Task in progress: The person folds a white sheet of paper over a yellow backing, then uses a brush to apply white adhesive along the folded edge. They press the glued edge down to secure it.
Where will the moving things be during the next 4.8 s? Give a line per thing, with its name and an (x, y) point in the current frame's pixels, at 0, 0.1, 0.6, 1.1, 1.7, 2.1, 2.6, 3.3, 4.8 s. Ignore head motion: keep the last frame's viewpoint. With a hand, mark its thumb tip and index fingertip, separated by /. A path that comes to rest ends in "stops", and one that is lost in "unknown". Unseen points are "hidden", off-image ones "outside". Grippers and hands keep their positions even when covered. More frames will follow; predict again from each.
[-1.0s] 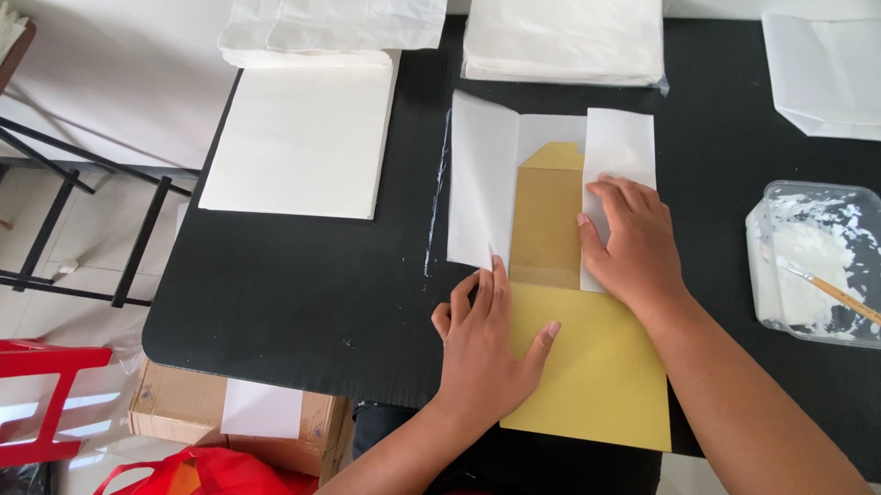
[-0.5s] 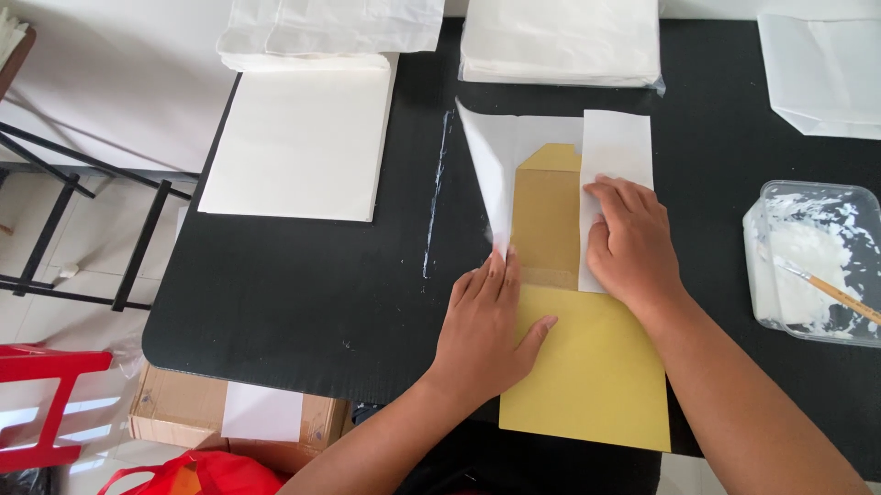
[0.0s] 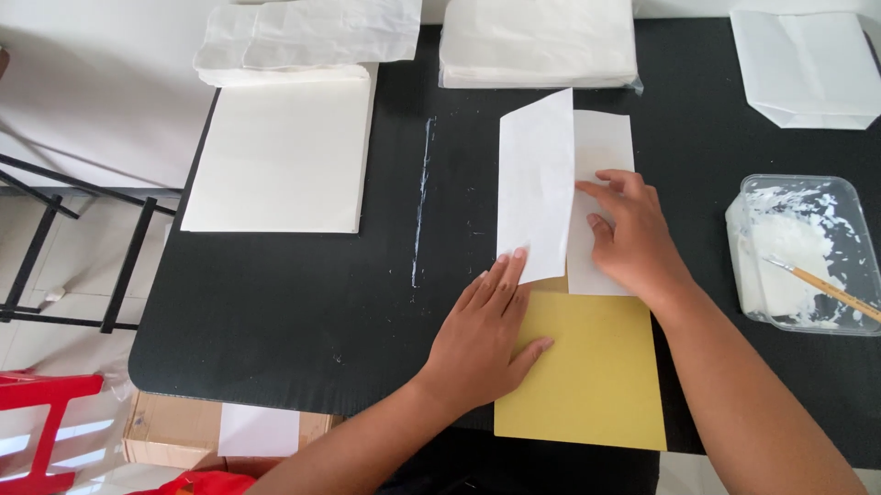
left hand: (549, 344)/(528, 282) (549, 345)/(531, 282) (551, 348)/(553, 290) (549, 345)/(562, 291) (547, 345)/(563, 290) (547, 335)/(562, 285) (558, 275)/(577, 224) (563, 245)/(588, 189) (564, 241)/(586, 193)
right hand: (599, 219)/(576, 192) (597, 218)/(581, 186) (594, 217)/(591, 177) (596, 215)/(589, 177) (588, 218)/(580, 186) (564, 231)/(582, 180) (597, 207)/(591, 174) (568, 311)/(574, 255) (561, 319)/(575, 261)

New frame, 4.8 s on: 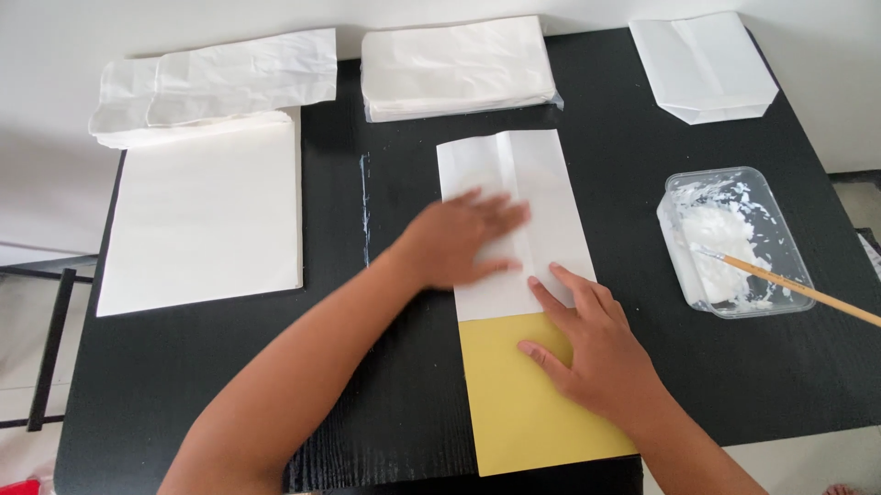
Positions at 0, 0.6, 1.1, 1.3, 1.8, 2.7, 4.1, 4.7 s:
white paper sheet with folded flaps: (512, 220) (512, 220) (512, 223) (512, 221) (513, 223) (481, 240) stops
left hand: (515, 266)/(529, 215) (518, 233)/(534, 191) (524, 216)/(514, 156) (527, 209)/(512, 144) (535, 228)/(546, 175) (501, 315)/(511, 260) (499, 315)/(508, 261) (472, 261)/(473, 207)
right hand: (525, 346)/(529, 285) (527, 342)/(531, 285) (525, 345)/(544, 309) (525, 345)/(530, 294) (526, 346)/(531, 299) (504, 358)/(502, 317) (493, 372)/(518, 298) (494, 378)/(506, 309)

